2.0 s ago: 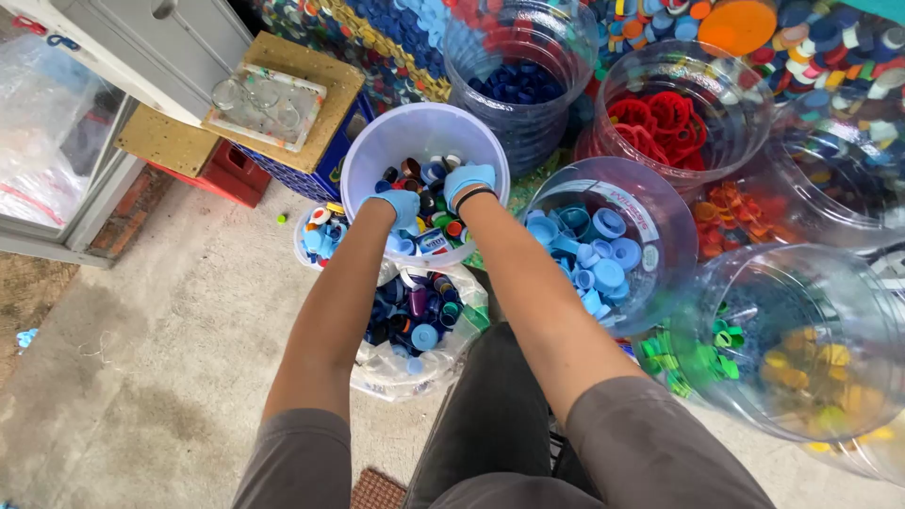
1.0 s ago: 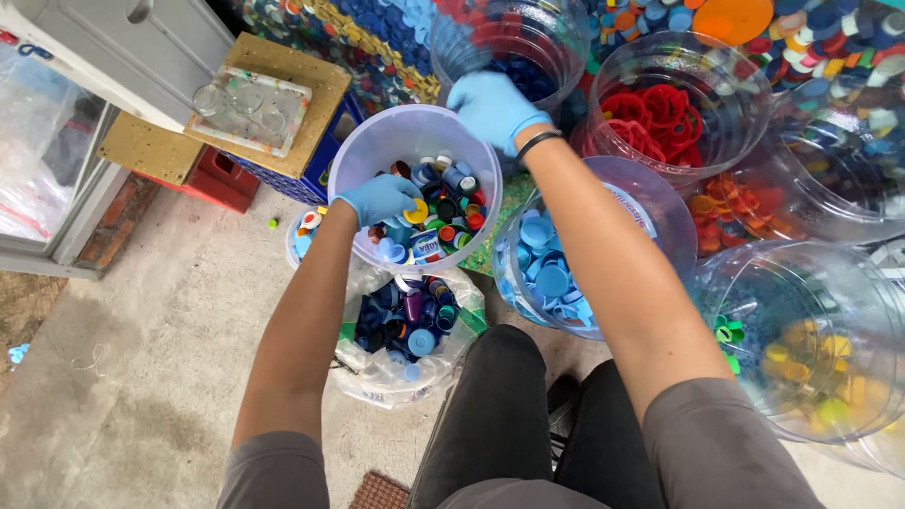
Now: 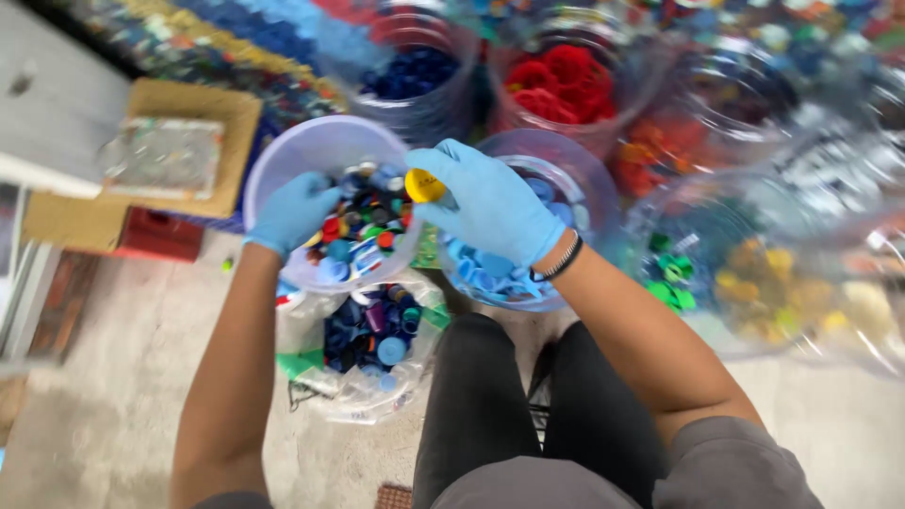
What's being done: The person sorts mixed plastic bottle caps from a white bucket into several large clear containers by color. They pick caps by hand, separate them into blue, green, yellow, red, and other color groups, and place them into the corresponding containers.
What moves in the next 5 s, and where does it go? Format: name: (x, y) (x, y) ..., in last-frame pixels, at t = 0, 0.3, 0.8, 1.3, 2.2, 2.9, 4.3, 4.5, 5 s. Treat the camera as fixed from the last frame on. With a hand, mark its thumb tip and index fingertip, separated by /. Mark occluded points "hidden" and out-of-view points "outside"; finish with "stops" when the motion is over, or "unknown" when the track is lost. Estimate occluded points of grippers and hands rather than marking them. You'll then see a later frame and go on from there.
yellow bottle cap: (424, 185) (595, 230) (863, 298) outside (853, 315) (853, 315) (853, 315) hidden hidden
dark yellow bottle cap: hidden hidden hidden (297, 221) (497, 339) (711, 293) hidden hidden hidden
left hand: (347, 193)/(336, 190) (325, 218)/(308, 217) (311, 222)/(299, 211) (302, 225)/(299, 218) (487, 348)/(465, 299) (401, 331)/(394, 300) (350, 219)/(346, 205) (337, 213)/(339, 197) (314, 217)/(319, 194)
right hand: (417, 214)/(408, 161) (592, 256)/(612, 196) (861, 315)/outside outside (572, 378)/(581, 324) (685, 301)/(731, 261) (711, 274)/(737, 248) (534, 254)/(538, 222) (361, 220)/(359, 213)

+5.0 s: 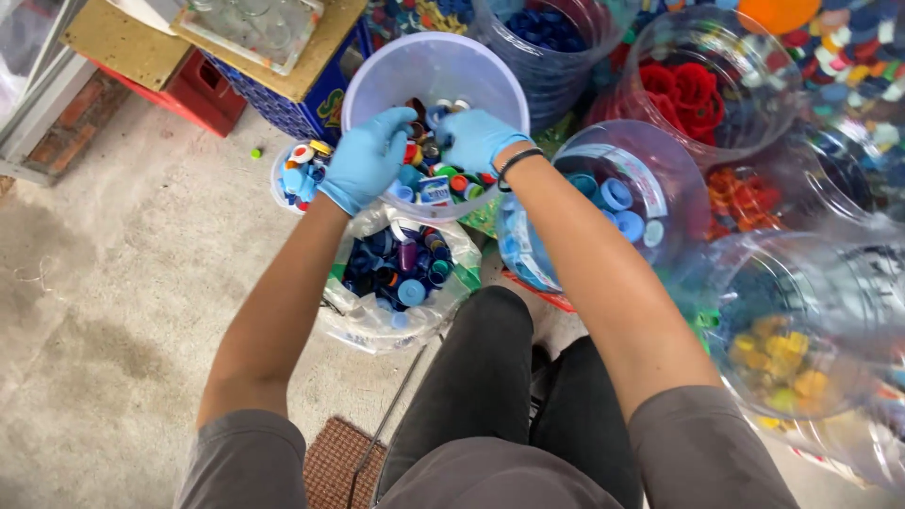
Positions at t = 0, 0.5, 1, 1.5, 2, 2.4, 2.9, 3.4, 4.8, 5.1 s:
green bottle cap: hidden hidden hidden (470, 141) (744, 282) hidden hidden hidden hidden hidden
translucent green bottle cap: hidden hidden hidden hidden hidden hidden hidden (473, 130) (772, 337) hidden
left hand: (404, 134)/(419, 113) (396, 136)/(408, 111) (406, 138)/(417, 113) (413, 139)/(421, 115) (446, 162)/(436, 140) (459, 180)/(454, 173) (464, 184)/(455, 184) (475, 156)/(478, 96) (456, 175)/(444, 166) (451, 169)/(451, 152)
right hand: (443, 156)/(441, 149) (464, 130)/(467, 117) (433, 176)/(441, 166) (449, 168)/(450, 126) (714, 288)/(754, 248) (816, 357)/(860, 335) (811, 374)/(837, 353) (795, 364)/(819, 344) (819, 363)/(867, 330) (875, 388)/(904, 366)

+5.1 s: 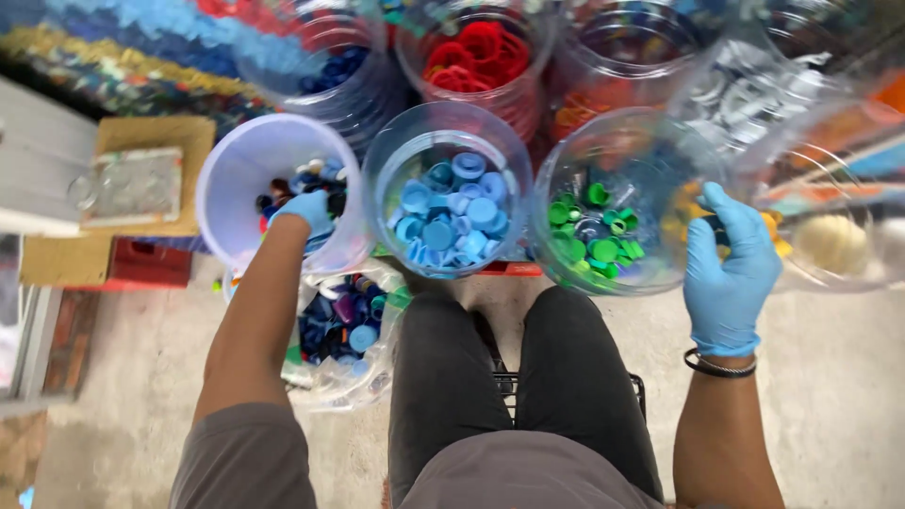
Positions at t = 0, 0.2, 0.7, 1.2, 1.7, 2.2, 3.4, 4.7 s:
bright green bottle cap: hidden (326, 218) (295, 192) (489, 200) (635, 223) (653, 232) hidden hidden
left hand: (334, 219)/(331, 204) (324, 214)/(323, 217) (292, 194)/(298, 189) (496, 213)/(504, 140) (578, 230)/(603, 204) (422, 357)/(436, 351) (316, 213)/(316, 205) (459, 303)/(469, 280)
right hand: (705, 220)/(711, 188) (721, 231)/(726, 203) (687, 240)/(689, 213) (558, 251)/(591, 193) (613, 235)/(648, 192) (662, 235)/(698, 186) (611, 252)/(613, 222) (628, 249)/(635, 205)

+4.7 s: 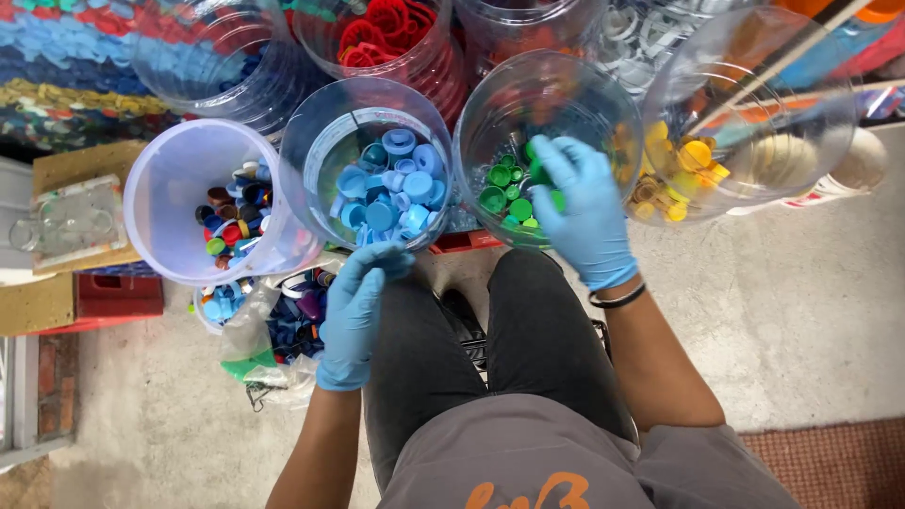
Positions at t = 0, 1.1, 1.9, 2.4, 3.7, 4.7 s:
left hand: (384, 268)/(392, 244) (236, 220)/(233, 198) (295, 208)/(278, 174) (270, 206)/(272, 192) (209, 255)/(164, 245) (210, 254)/(166, 244)
right hand: (542, 187)/(534, 141) (590, 192)/(581, 165) (539, 218)/(528, 195) (342, 280)/(317, 255) (269, 240)/(248, 209) (188, 204)/(196, 209)

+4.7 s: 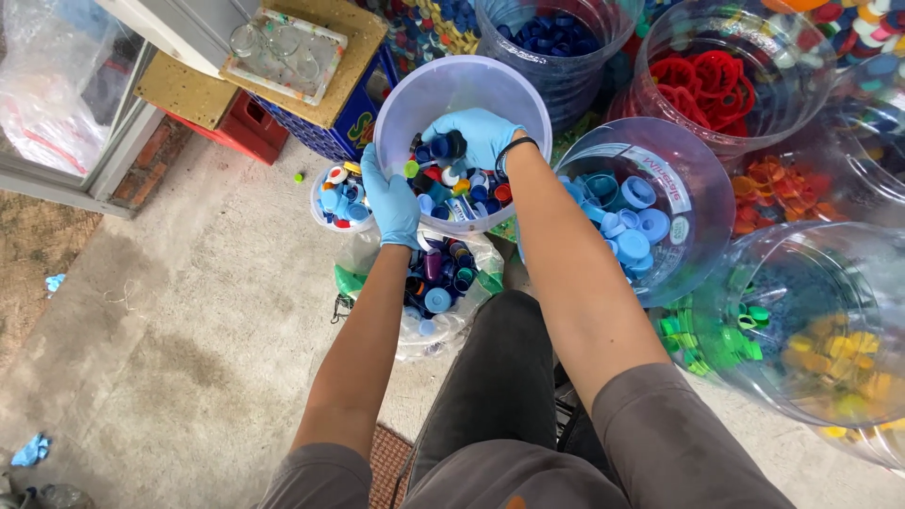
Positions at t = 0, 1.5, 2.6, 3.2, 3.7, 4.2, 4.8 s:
dark teal bottle cap: (445, 146) (697, 143) hidden hidden hidden hidden hidden
lime green bottle cap: (410, 168) hidden hidden (457, 156) (656, 223) (893, 349) hidden
left hand: (393, 176)/(366, 144) (401, 162)/(397, 122) (430, 150)/(427, 154) (450, 128)/(463, 115) (442, 154)/(449, 143) (442, 198)/(443, 182) (476, 177)/(474, 144)
right hand: (425, 131)/(423, 138) (688, 106)/(668, 118) (642, 289)/(639, 248) (450, 165)/(460, 136) (636, 227)/(651, 200) (868, 349)/outside (858, 366)/(883, 346)

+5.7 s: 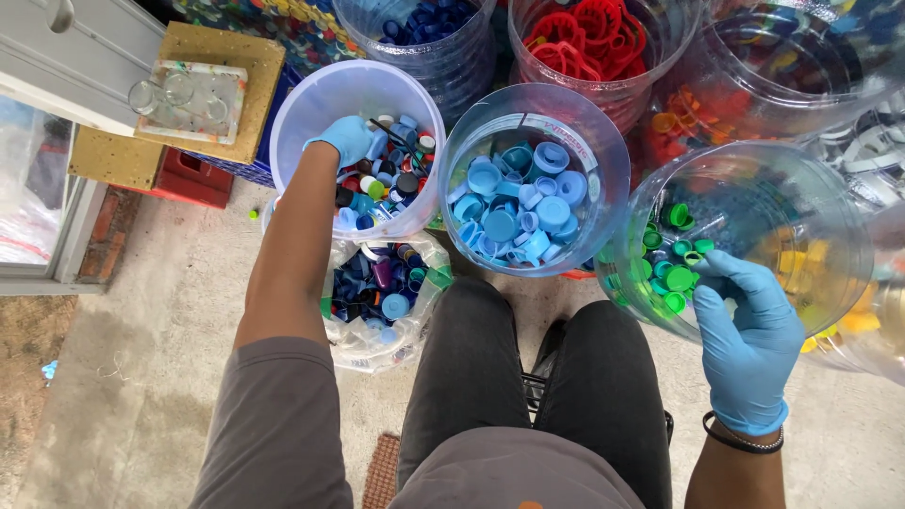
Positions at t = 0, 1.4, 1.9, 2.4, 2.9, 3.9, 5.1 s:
large light blue bottle cap: (373, 144) (503, 196) (537, 204) stops
left hand: (376, 132)/(369, 149) (464, 157)/(461, 142) (394, 167)/(393, 161) (390, 174)/(374, 142) (400, 174)/(399, 164) (461, 163)/(456, 162) (356, 159)/(350, 156)
right hand: (702, 286)/(713, 255) (488, 219)/(505, 193) (522, 239)/(529, 212) (531, 244)/(537, 220) (532, 247)/(539, 223) (514, 178)/(500, 165) (542, 195)/(539, 168)

